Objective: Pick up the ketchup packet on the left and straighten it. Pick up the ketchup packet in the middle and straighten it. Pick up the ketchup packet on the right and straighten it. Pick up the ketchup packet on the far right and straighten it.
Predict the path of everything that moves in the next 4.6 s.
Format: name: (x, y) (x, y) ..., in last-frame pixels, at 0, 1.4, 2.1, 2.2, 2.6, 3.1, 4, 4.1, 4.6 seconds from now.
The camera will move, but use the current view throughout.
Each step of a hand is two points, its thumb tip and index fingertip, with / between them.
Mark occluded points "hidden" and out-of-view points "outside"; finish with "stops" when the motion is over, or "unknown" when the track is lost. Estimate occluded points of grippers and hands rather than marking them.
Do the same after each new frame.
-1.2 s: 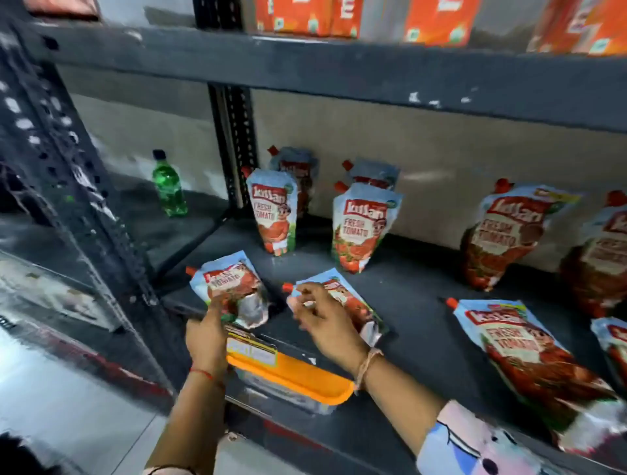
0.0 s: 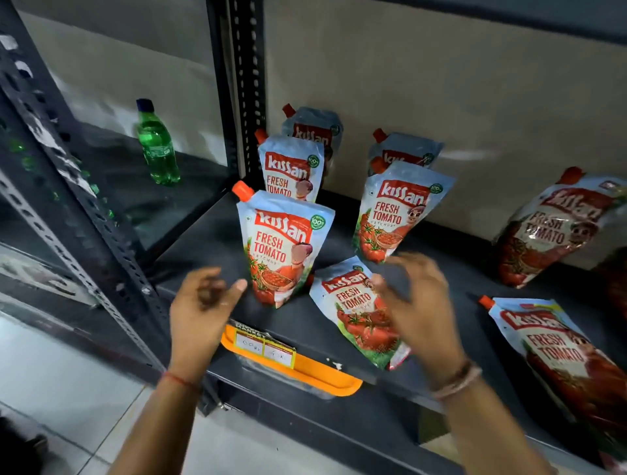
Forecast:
large Kissan ketchup pouch: (560, 367) (560, 367) (602, 408) (593, 377) (608, 346) outside stops
left hand: (244, 286)/(228, 271) (435, 371)/(421, 353) outside outside/(623, 385) (595, 413)/(555, 335) outside outside outside outside
right hand: (372, 269)/(381, 261) (541, 370)/(606, 344) outside/(624, 397) outside/(622, 362) (614, 393)/outside outside outside outside outside

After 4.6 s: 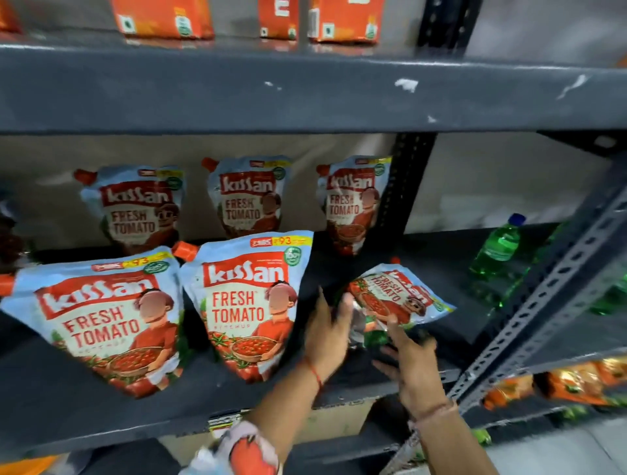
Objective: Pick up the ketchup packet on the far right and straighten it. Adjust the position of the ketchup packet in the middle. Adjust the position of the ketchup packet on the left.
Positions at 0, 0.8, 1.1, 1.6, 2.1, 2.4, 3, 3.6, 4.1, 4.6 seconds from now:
large Kissan ketchup pouch: (108, 323) (108, 323) (108, 323) (108, 323) (108, 323) (108, 323) (108, 323) (108, 331) (122, 329) (122, 329)
large Kissan ketchup pouch: (245, 306) (245, 306) (245, 306) (245, 306) (248, 306) (282, 304) (311, 301) stops
large Kissan ketchup pouch: (394, 301) (348, 293) (366, 290) (413, 286) (418, 290) (418, 290) (418, 290) (418, 290) hidden hidden
left hand: (351, 289)/(328, 283) (353, 350)/(325, 298) (371, 354)/(336, 301) (417, 347)/(380, 298) (252, 389)/(211, 337) (282, 370)/(256, 320) (134, 404)/(90, 366) (116, 392)/(104, 348) outside outside
right hand: (388, 314)/(399, 325) (355, 340)/(368, 298) (361, 362)/(381, 309) (400, 355)/(425, 311) (252, 382)/(269, 322) (278, 371)/(291, 318) (151, 412)/(192, 333) (103, 406)/(137, 350) outside/(18, 450) outside

